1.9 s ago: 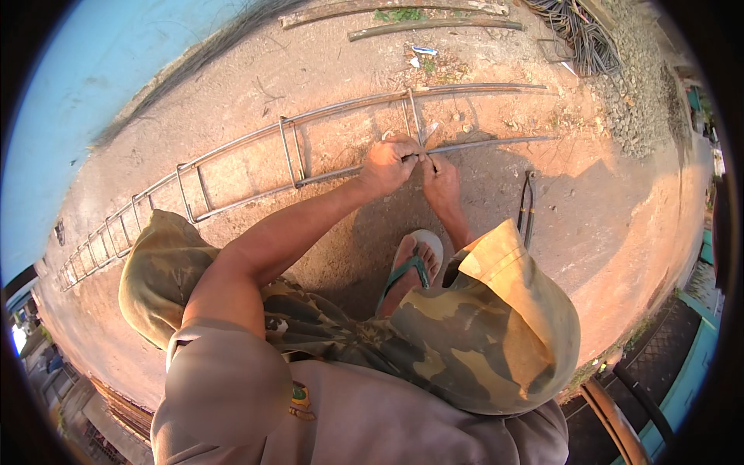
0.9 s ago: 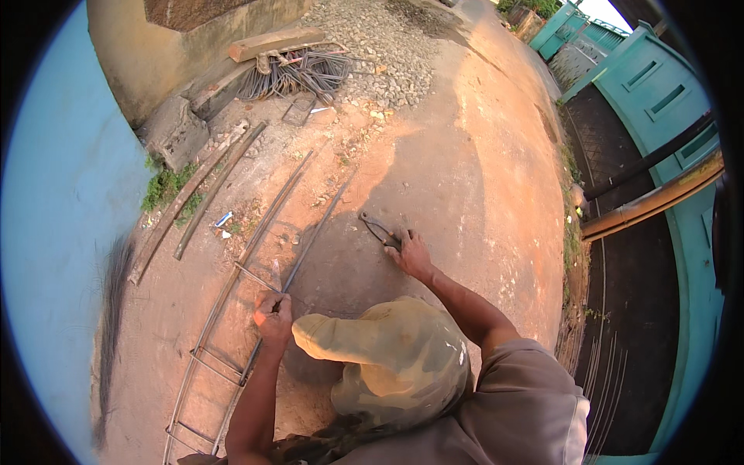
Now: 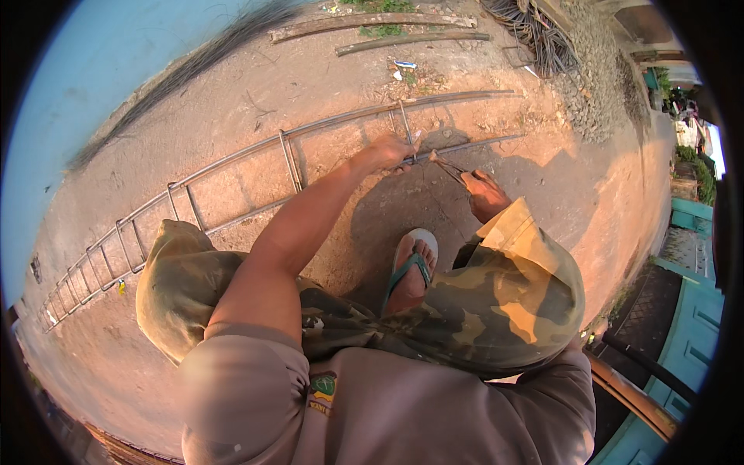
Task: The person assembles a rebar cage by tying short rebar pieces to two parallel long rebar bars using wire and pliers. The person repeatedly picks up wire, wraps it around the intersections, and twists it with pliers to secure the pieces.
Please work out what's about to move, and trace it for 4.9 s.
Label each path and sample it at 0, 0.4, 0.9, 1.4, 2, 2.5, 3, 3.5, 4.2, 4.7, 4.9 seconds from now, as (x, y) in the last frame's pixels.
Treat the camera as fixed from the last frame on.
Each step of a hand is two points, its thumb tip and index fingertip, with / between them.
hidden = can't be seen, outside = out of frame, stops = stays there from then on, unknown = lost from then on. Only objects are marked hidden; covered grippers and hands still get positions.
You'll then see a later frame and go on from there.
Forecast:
black-handled pliers: (456, 173) (460, 163) (459, 173) (446, 181) (460, 190) (455, 195) (454, 202) (452, 205) (464, 192) (458, 201) (454, 205)
left hand: (416, 148)/(411, 161) (419, 147)/(409, 164) (414, 150)/(406, 162) (406, 153)/(402, 148) (452, 193)/(456, 178) (449, 197)/(459, 190) (456, 204)/(464, 196) (461, 211)/(466, 202) (454, 204)/(453, 200) (445, 214)/(447, 205) (447, 212)/(454, 202)
right hand: (475, 195)/(468, 179) (457, 180)/(456, 166) (445, 180)/(449, 175) (458, 210)/(461, 201) (471, 203)/(480, 184) (468, 222)/(472, 200) (472, 234)/(470, 227) (464, 234)/(467, 233) (469, 212)/(479, 209) (458, 222)/(468, 208) (453, 229)/(453, 227)

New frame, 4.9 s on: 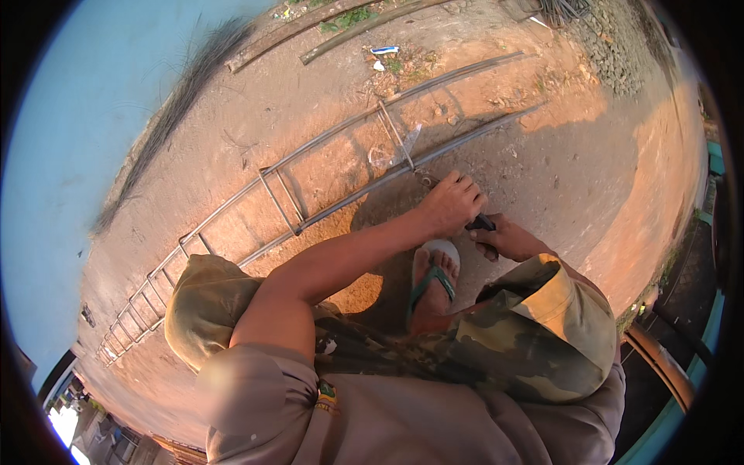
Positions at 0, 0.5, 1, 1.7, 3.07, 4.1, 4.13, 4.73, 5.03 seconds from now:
black-handled pliers: (467, 214) (463, 217) (455, 221) (450, 220) (479, 169) stops
long rebar cage: (258, 216) (258, 216) (258, 216) (258, 216) (258, 216) (228, 236) (226, 237) (227, 241) (220, 242)
thin tie wire: hidden hidden hidden (375, 66) (427, 101) (337, 168) (330, 168) (284, 163) (269, 159)
left hand: (465, 215)/(472, 202) (466, 215)/(469, 205) (448, 228)/(454, 219) (397, 88)/(384, 73) (440, 100)/(431, 115) (276, 162)/(283, 168) (274, 162)/(281, 168) (273, 159)/(276, 164) (265, 152)/(273, 161)
right hand: (473, 236)/(476, 229) (470, 238)/(471, 233) (470, 239)/(464, 247) (470, 249)/(474, 250) (515, 125)/(514, 117) (348, 178)/(348, 166) (339, 175)/(340, 164) (284, 168)/(283, 168) (275, 176)/(279, 175)

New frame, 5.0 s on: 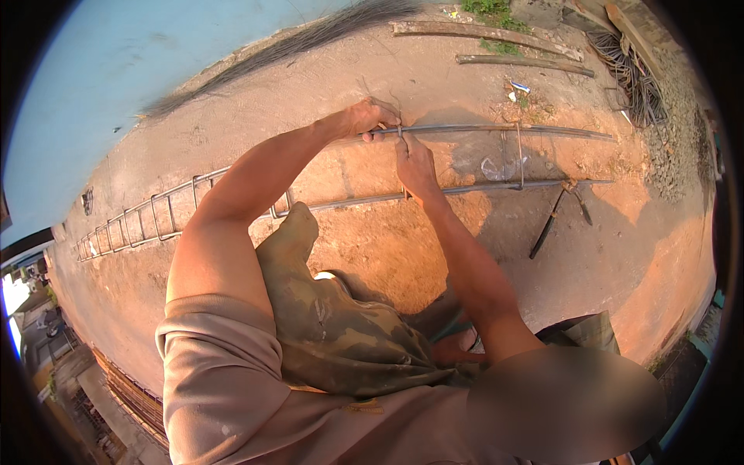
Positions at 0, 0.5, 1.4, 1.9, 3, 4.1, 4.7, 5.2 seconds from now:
black-handled pliers: (561, 213) (561, 213) (561, 213) (561, 213) (561, 213) (562, 222) (475, 127) (434, 101)
long rebar cage: (314, 174) (317, 176) (301, 184) stops
thin tie wire: (399, 123) (401, 133) (395, 134) (390, 127) (416, 130) (398, 124) (403, 125) (407, 124)
left hand: (401, 115)/(399, 127) (399, 133)/(397, 132) (390, 136)/(388, 120) (392, 117)/(391, 101) (409, 133)/(404, 130) (402, 130)/(398, 128) (402, 136)/(406, 126) (404, 136)/(407, 126)
right hand: (400, 140)/(398, 142) (401, 141)/(398, 139) (400, 146)/(397, 144) (396, 143)/(394, 139) (431, 135)/(437, 133) (558, 212)/(569, 208) (516, 136)/(504, 126) (471, 86)/(454, 75)

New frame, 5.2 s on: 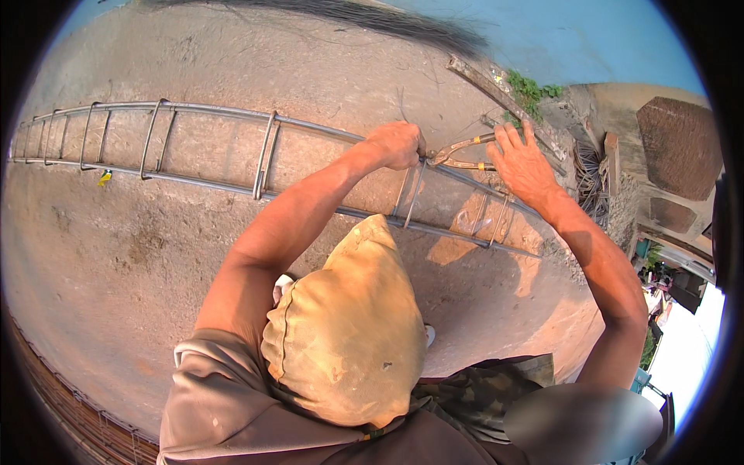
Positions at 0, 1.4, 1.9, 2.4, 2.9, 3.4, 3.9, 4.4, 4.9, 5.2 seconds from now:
black-handled pliers: (468, 153) (485, 136) (486, 138) (475, 145) (473, 148) (501, 194) (459, 240) (477, 290) stops
thin tie wire: (421, 153) hidden hidden hidden hidden hidden (460, 209) (508, 242) (399, 214) (390, 222)
left hand: (414, 163)/(418, 154) (501, 161)/(479, 145) (506, 162)/(480, 152) (497, 167)/(480, 157) (491, 175)/(482, 163) (499, 175)/(489, 146) (467, 219)/(462, 223) (512, 247)/(496, 241) (413, 221)/(402, 192) (393, 214)/(364, 211)
right hand: (503, 158)/(495, 142) (516, 129)/(513, 122) (519, 137)/(517, 130) (512, 141)/(511, 127) (504, 139)/(506, 129) (507, 214)/(514, 216) (463, 278)/(467, 280) (508, 281)/(506, 265) (442, 254)/(432, 252) (397, 238)/(392, 233)

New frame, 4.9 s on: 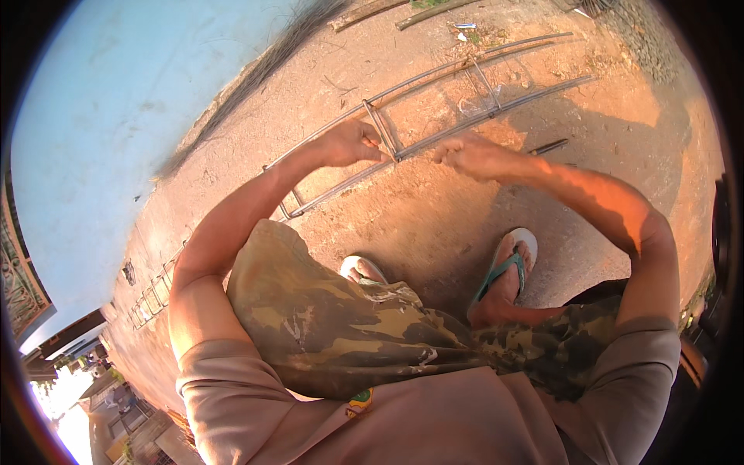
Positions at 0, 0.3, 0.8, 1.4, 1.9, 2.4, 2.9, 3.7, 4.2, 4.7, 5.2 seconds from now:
long rebar cage: (312, 178) (312, 178) (307, 167) (305, 168) (307, 165) (306, 166) (284, 176) (287, 182) stops
thin tie wire: (386, 152) (411, 162) (402, 159) (402, 162) (401, 161) (397, 164) (392, 162) (399, 157) (403, 153) (403, 154) (426, 162)
left hand: (392, 149)/(381, 135) (398, 155)/(386, 170) (393, 133)/(386, 169) (400, 159)/(393, 170) (396, 183)/(390, 177) (392, 174)/(383, 159) (379, 160)/(372, 179) (409, 146)/(408, 150) (396, 151)/(396, 150) (394, 151)/(393, 150) (409, 166)/(406, 160)
right hand: (450, 153)/(445, 159) (431, 170)/(425, 170) (408, 154)/(406, 158) (410, 169)/(406, 170) (407, 162)/(404, 165) (402, 162)/(395, 168) (394, 162)/(400, 168) (418, 153)/(424, 154) (411, 160)/(432, 171) (415, 169)/(434, 175) (423, 168)/(423, 165)

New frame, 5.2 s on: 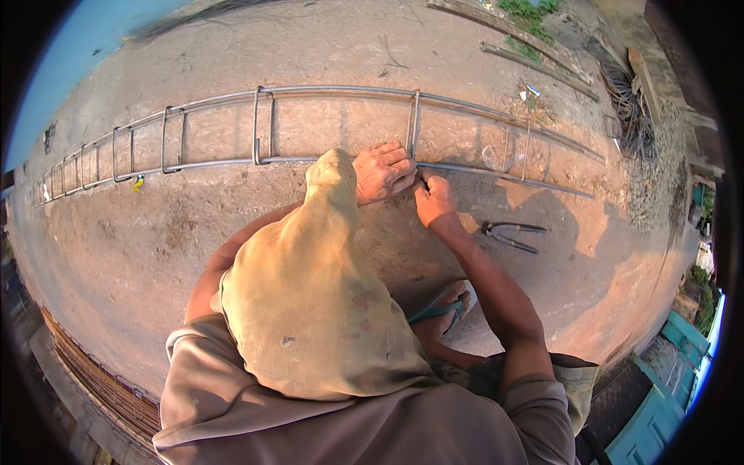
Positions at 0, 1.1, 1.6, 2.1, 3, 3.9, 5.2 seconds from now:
black-handled pliers: (511, 234) (502, 223) (497, 213) (463, 176) (452, 214) (464, 215) (458, 211)
thin tie wire: (418, 177) (394, 160) (396, 160) (407, 161) (407, 167) hidden hidden
left hand: (401, 172)/(404, 166) (397, 166)/(393, 158) (398, 166)/(392, 159) (400, 168)/(397, 159) (400, 168)/(402, 148) (459, 211)/(472, 200) (450, 214)/(458, 204)
right hand: (410, 179)/(408, 175) (495, 227)/(507, 204) (490, 223)/(497, 217) (483, 195)/(460, 169) (446, 211)/(452, 213) (508, 265)/(518, 262) (472, 238)/(483, 217)

